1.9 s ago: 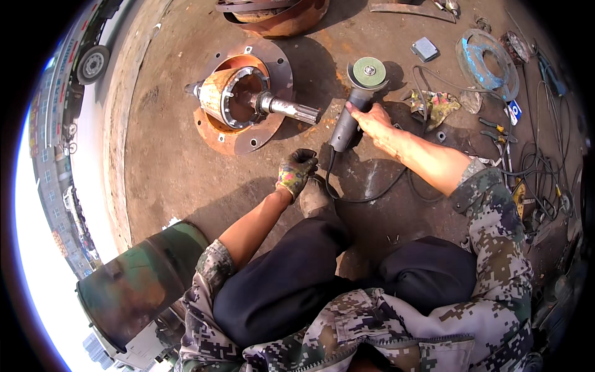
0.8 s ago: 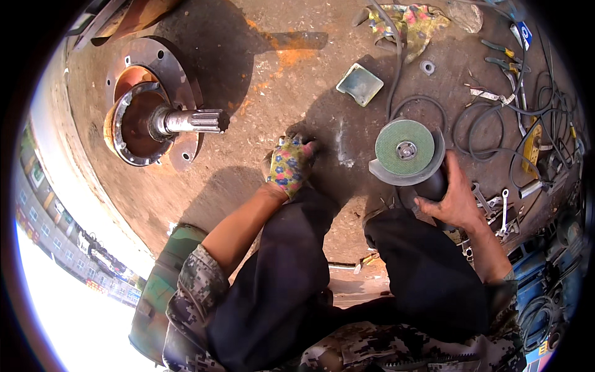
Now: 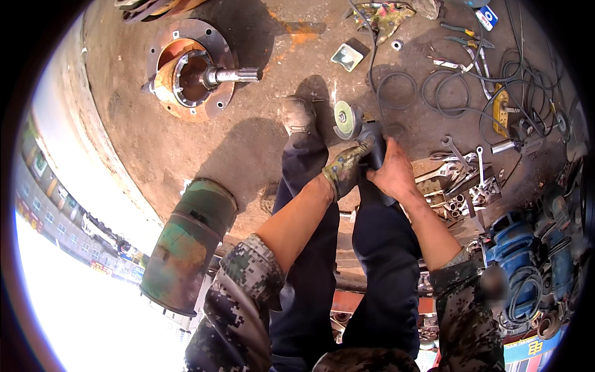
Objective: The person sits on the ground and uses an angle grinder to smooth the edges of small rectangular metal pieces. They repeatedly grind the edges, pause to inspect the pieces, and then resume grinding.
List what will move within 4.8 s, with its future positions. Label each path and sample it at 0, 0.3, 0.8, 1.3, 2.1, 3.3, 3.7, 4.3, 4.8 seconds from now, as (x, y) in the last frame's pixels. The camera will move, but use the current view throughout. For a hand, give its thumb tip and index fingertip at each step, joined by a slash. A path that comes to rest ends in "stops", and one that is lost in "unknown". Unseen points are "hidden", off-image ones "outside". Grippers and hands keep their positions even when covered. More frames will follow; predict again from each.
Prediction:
grey corded angle grinder: (368, 141) (359, 148) (349, 158) (342, 155) (336, 143) (335, 140) (334, 141) (339, 153) (333, 152)
left hand: (371, 141)/(380, 144) (371, 144)/(372, 146) (354, 147)/(355, 149) (348, 144)/(351, 148) (342, 139)/(344, 141) (340, 137)/(343, 139) (341, 138)/(342, 142) (348, 154)/(348, 155) (337, 158)/(343, 154)
right hand: (370, 172)/(387, 138) (355, 187)/(376, 150) (342, 209)/(367, 167) (336, 206)/(354, 170) (325, 173)/(352, 145) (325, 170)/(351, 142) (323, 172)/(349, 145) (324, 185)/(350, 160) (319, 183)/(344, 160)

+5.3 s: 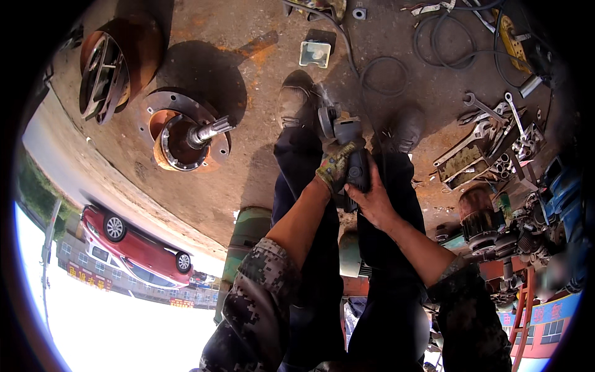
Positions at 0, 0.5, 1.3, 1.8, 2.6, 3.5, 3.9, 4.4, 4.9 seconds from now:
grey corded angle grinder: (351, 151) (345, 155) (367, 154) (361, 147) (394, 153) (358, 142) (344, 139) (346, 138) (364, 140)
left hand: (360, 153)/(360, 145) (354, 152)/(353, 149) (304, 91)/(302, 94) (301, 124)/(297, 119) (311, 82)/(310, 76) (339, 149)/(339, 148) (350, 131)/(358, 139) (356, 131)/(359, 137) (374, 138)/(376, 140)
right hand: (344, 187)/(362, 153) (334, 194)/(357, 156) (359, 201)/(379, 157) (360, 191)/(377, 149) (385, 207)/(403, 160) (362, 187)/(379, 143) (349, 182)/(364, 139) (348, 183)/(368, 138) (366, 188)/(385, 142)

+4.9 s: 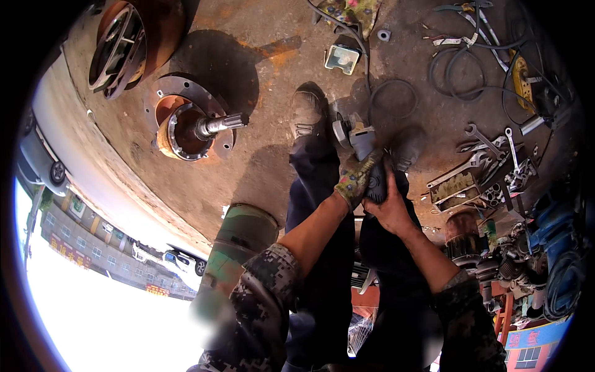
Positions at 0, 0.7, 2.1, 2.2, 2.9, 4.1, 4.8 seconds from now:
grey corded angle grinder: (366, 156) (348, 152) (338, 147) (338, 147) (337, 147) (350, 159) (347, 153)
left hand: (376, 155)/(377, 157) (359, 148)/(359, 154) (347, 146)/(345, 149) (347, 147)/(346, 149) (347, 145)/(343, 153) (359, 175)/(360, 160) (356, 161)/(355, 151)
right hand: (362, 201)/(386, 160) (343, 195)/(367, 155) (330, 190)/(356, 151) (330, 190)/(355, 152) (328, 189)/(353, 154) (344, 186)/(362, 163) (343, 172)/(353, 151)

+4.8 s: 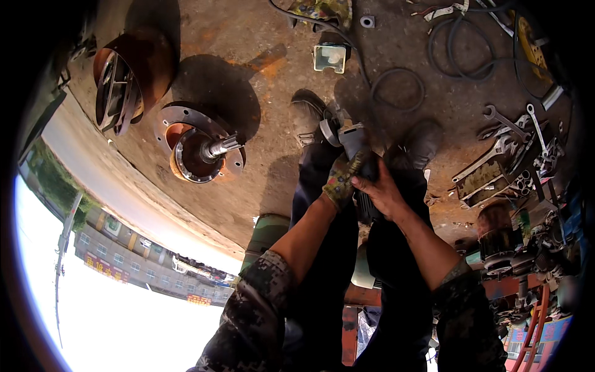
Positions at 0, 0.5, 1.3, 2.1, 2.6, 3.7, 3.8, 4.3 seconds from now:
grey corded angle grinder: (357, 156) (378, 164) (398, 119) (367, 109) (365, 109) (364, 110) (364, 109) (370, 101)
left hand: (368, 164)/(367, 153) (363, 169)/(366, 158) (315, 107)/(313, 108) (300, 100)/(307, 103) (300, 96)/(307, 97) stops
right hand: (351, 179)/(365, 153) (369, 185)/(389, 158) (406, 153)/(417, 110) (376, 137)/(378, 94) (375, 140)/(376, 95) (372, 138)/(371, 104) (372, 138)/(372, 104) (379, 129)/(382, 93)

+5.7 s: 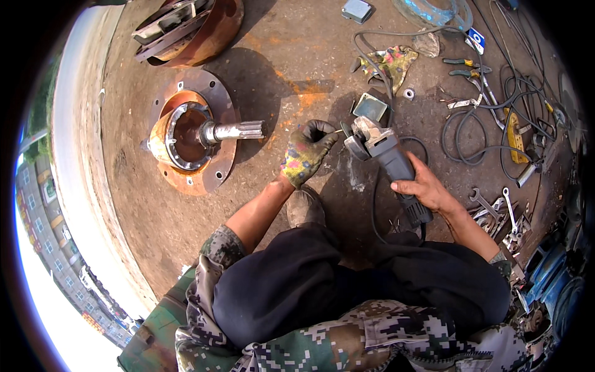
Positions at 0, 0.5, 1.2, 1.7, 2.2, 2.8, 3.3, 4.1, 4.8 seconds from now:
grey corded angle grinder: (392, 163) (394, 163) (399, 161) (400, 161) (400, 160) (403, 161) (402, 160) (407, 153) (424, 139)
left hand: (336, 135)/(332, 136) (337, 132)/(335, 134) (338, 131)/(335, 130) (340, 130)/(336, 130) (338, 123)/(339, 138) (340, 123)/(344, 136) (342, 125)/(340, 128) (347, 153)/(339, 136) (400, 218)/(412, 199)
right hand: (392, 185)/(400, 155) (394, 185)/(398, 155) (398, 182)/(406, 153) (399, 186)/(406, 152) (399, 185)/(409, 150) (400, 186)/(407, 150) (400, 186)/(411, 150) (404, 177)/(409, 146) (420, 153)/(415, 142)

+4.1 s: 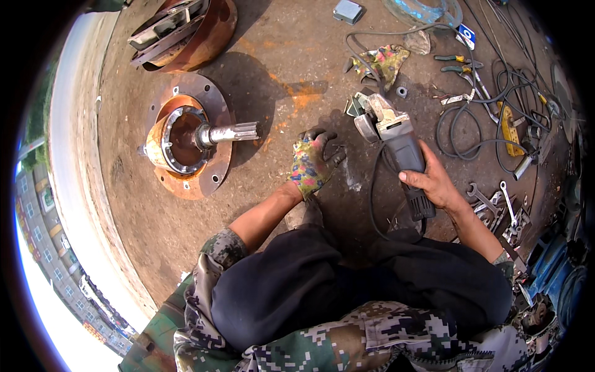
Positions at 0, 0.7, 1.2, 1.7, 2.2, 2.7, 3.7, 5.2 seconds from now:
grey corded angle grinder: (403, 149) (419, 135) (346, 116) (300, 108) stops
green square metal cover: (356, 105) (356, 105) (356, 105) (356, 105) (356, 105) (371, 107) (379, 103) (371, 109)
left hand: (343, 153)/(334, 136) (398, 215)/(409, 195) (370, 155)/(347, 121) (321, 142)/(296, 112) (320, 142)/(294, 122) (355, 124)/(362, 98) (353, 107)/(366, 97) (394, 135)/(366, 103)
right hand: (401, 173)/(404, 144) (416, 149)/(410, 138) (350, 126)/(346, 117) (347, 116)/(349, 112) (349, 167)/(350, 165) (348, 173)/(346, 170) (390, 121)/(385, 108) (391, 135)/(384, 124)

